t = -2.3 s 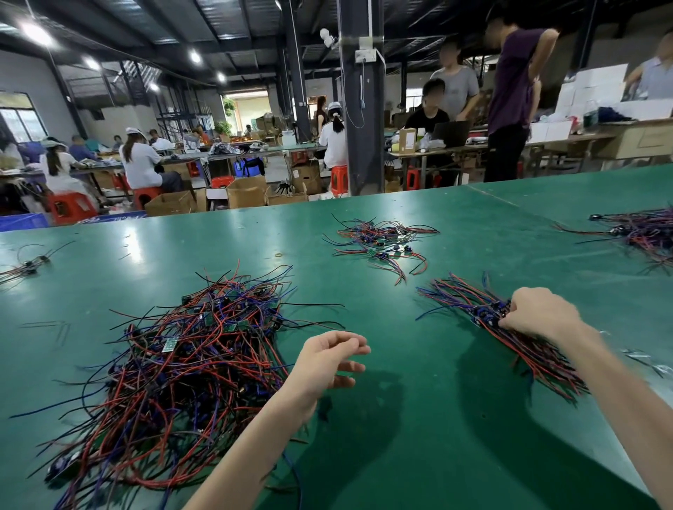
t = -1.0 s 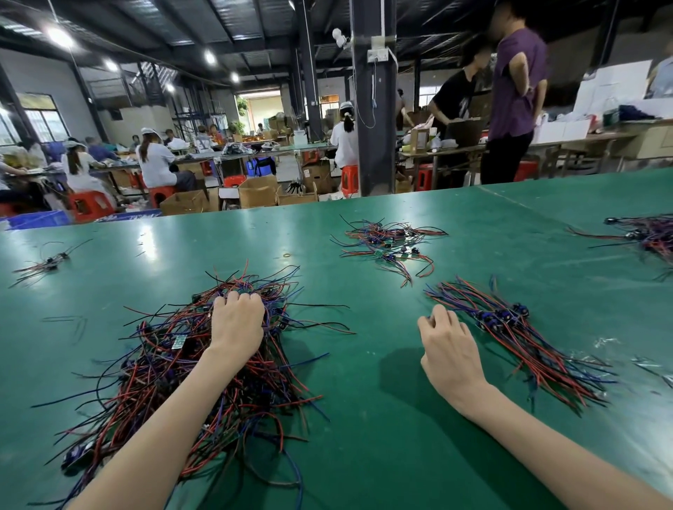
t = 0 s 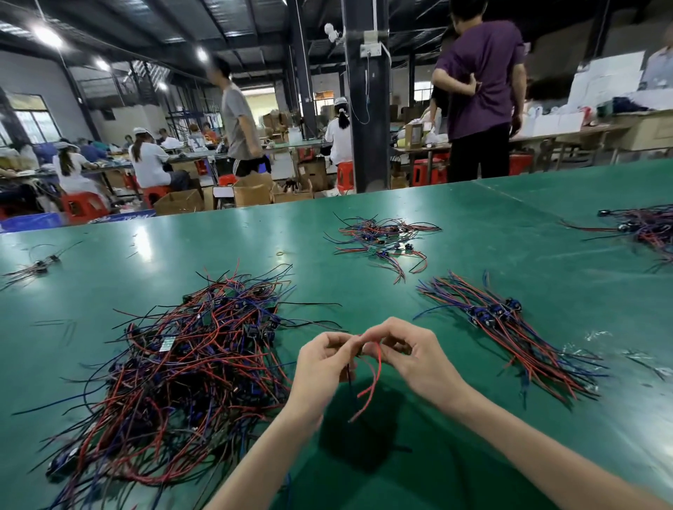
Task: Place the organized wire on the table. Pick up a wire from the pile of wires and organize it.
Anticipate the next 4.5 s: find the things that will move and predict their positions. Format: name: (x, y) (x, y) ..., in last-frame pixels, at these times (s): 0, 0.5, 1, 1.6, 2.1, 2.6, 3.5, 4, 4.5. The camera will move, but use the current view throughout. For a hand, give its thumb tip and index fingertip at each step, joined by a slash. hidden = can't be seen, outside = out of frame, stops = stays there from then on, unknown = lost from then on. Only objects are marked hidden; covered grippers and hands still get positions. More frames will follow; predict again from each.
small circuit module with red, blue and black wires: (360, 347) (378, 354) (391, 318) hidden hidden hidden hidden hidden hidden
small circuit module with red, blue and black wires: hidden hidden hidden hidden (263, 337) (308, 265) hidden hidden hidden
small circuit module with red, blue and black wires: hidden hidden hidden hidden hidden hidden (185, 305) (175, 305) (316, 280)
left hand: (358, 342)/(358, 344) (371, 371)/(374, 355) (380, 355)/(378, 361) (363, 351)/(372, 346) unknown
right hand: (364, 348)/(358, 340) (387, 322)/(382, 328) (382, 334)/(385, 334) (283, 297)/(279, 292) (256, 336)/(266, 330) (307, 276)/(294, 265) (199, 304)/(185, 306) (172, 302)/(169, 304) (318, 277)/(304, 281)

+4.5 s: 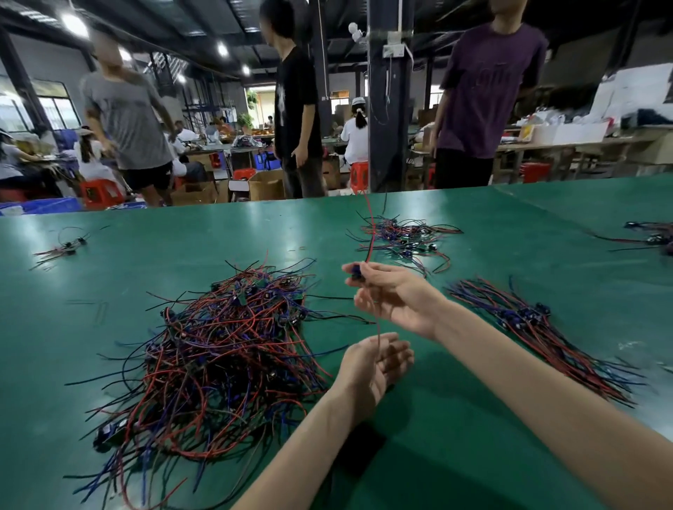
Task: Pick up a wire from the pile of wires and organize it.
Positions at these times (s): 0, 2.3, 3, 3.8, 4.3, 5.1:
small circuit module with red, blue and black wires: (357, 272) (391, 300) (390, 290) hidden hidden hidden
small circuit module with red, blue and black wires: hidden hidden hidden hidden (254, 277) (253, 177)
left hand: (388, 346)/(398, 340) (384, 346)/(387, 340) (384, 348)/(392, 335) (379, 345)/(391, 341) (252, 276)/(251, 285) (245, 169)/(252, 170)
right hand: (359, 270)/(345, 273) (394, 297)/(375, 292) (395, 289)/(369, 287) (328, 284)/(322, 278) (396, 344)/(383, 349) (397, 347)/(384, 353)

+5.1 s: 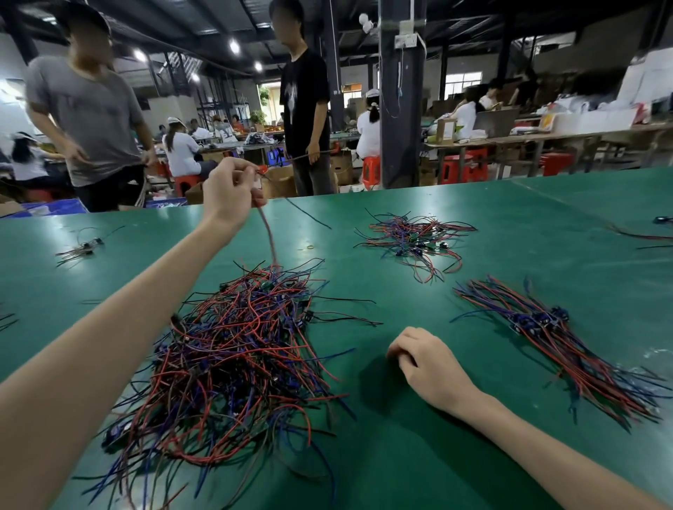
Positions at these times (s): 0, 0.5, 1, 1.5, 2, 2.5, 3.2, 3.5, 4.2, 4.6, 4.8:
small circuit module with red, blue and black wires: (256, 179) (365, 252) (402, 340) (397, 356) (398, 360) (402, 364) (400, 374) (404, 373) (405, 372) (408, 373) (410, 377)
left hand: (247, 171)/(255, 172) (369, 246)/(374, 241) (416, 350)/(399, 315) (389, 336)/(393, 330) (394, 336)/(399, 340) (397, 335)/(395, 342) (385, 334)/(388, 338) (381, 339)/(392, 337) (383, 340)/(385, 341) (370, 323)/(373, 326) (377, 326)/(370, 336)
right hand: (403, 352)/(390, 357) (404, 344)/(390, 348) (404, 327)/(388, 342) (392, 343)/(393, 349) (391, 345)/(388, 356) (395, 352)/(397, 356) (393, 366)/(399, 371) (398, 366)/(400, 372) (397, 360)/(403, 370) (397, 366)/(400, 374) (398, 369)/(404, 378)

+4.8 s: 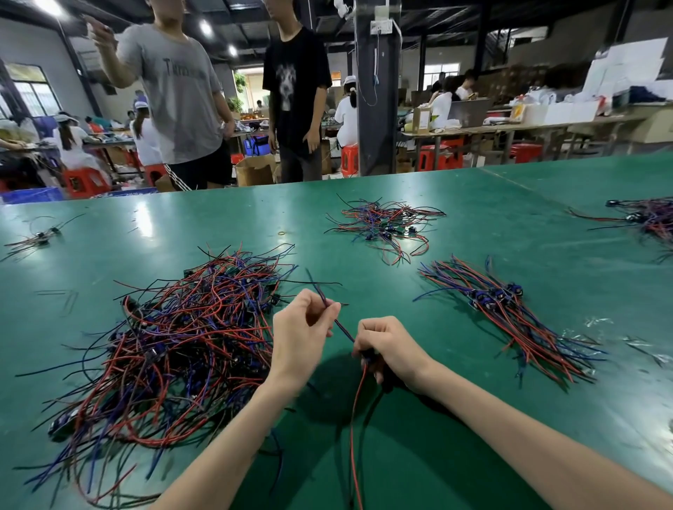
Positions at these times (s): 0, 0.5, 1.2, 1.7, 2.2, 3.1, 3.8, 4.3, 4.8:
small circuit module with red, blue and black wires: (367, 353) (369, 354) (366, 357) (365, 356) (358, 363) (341, 384) (374, 313) (371, 314) (366, 313)
left hand: (335, 305)/(328, 315) (322, 291)/(318, 304) (310, 288)/(303, 302) (302, 286)/(297, 294) (287, 276)/(291, 286) (291, 273)/(293, 286) (368, 336)/(374, 340) (372, 335)/(377, 334) (366, 328)/(371, 336)
right hand: (355, 346)/(360, 354) (358, 348)/(363, 356) (356, 350)/(357, 359) (355, 350)/(356, 360) (349, 359)/(350, 368) (328, 380)/(333, 385) (367, 295)/(362, 305) (367, 297)/(359, 311) (358, 327)/(352, 311)

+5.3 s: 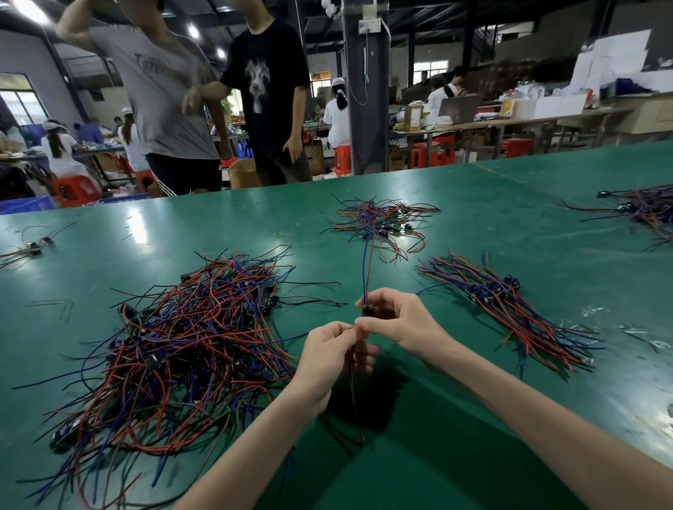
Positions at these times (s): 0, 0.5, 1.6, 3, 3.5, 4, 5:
small circuit module with red, blue and black wires: (367, 311) (365, 313) (373, 304) (405, 278) (413, 276) (417, 276) (501, 290)
left hand: (364, 326)/(367, 336) (364, 322)/(367, 329) (367, 330)/(380, 335) (392, 357)/(401, 369) (389, 358)/(401, 373) (399, 361)/(410, 374) (365, 324)/(378, 329)
right hand: (355, 324)/(357, 308) (361, 311)/(358, 305) (361, 323)/(363, 302) (389, 293)/(394, 277) (398, 288)/(402, 275) (404, 289)/(409, 277) (507, 302)/(504, 302)

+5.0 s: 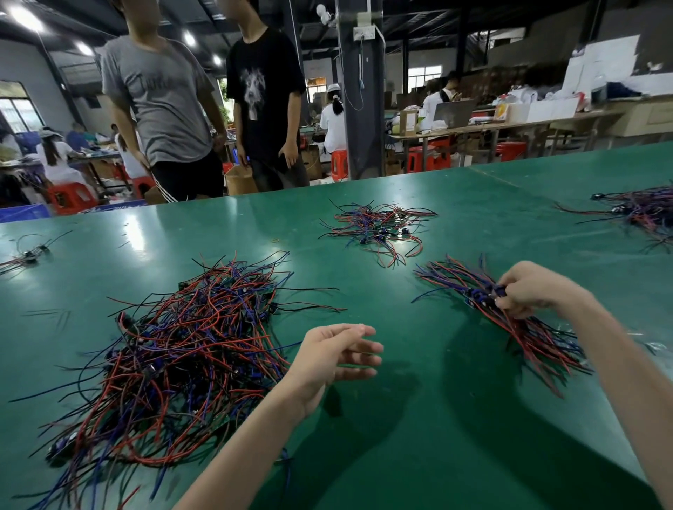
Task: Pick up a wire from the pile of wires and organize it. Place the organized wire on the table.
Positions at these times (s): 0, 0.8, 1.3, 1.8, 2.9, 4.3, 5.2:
small circuit module with red, blue and black wires: hidden hidden (262, 411) (264, 411) (315, 380) (333, 337) (355, 300)
left hand: (364, 330)/(376, 335) (279, 290)/(293, 289) (261, 286)/(276, 285) (259, 289)/(272, 287) (261, 291)/(275, 288) (328, 321)/(326, 315) (335, 306)/(336, 300)
right hand: (504, 305)/(501, 305) (328, 368)/(309, 342) (312, 402)/(286, 395) (328, 384)/(326, 376) (388, 324)/(390, 325) (338, 344)/(338, 346) (366, 302)/(368, 307)

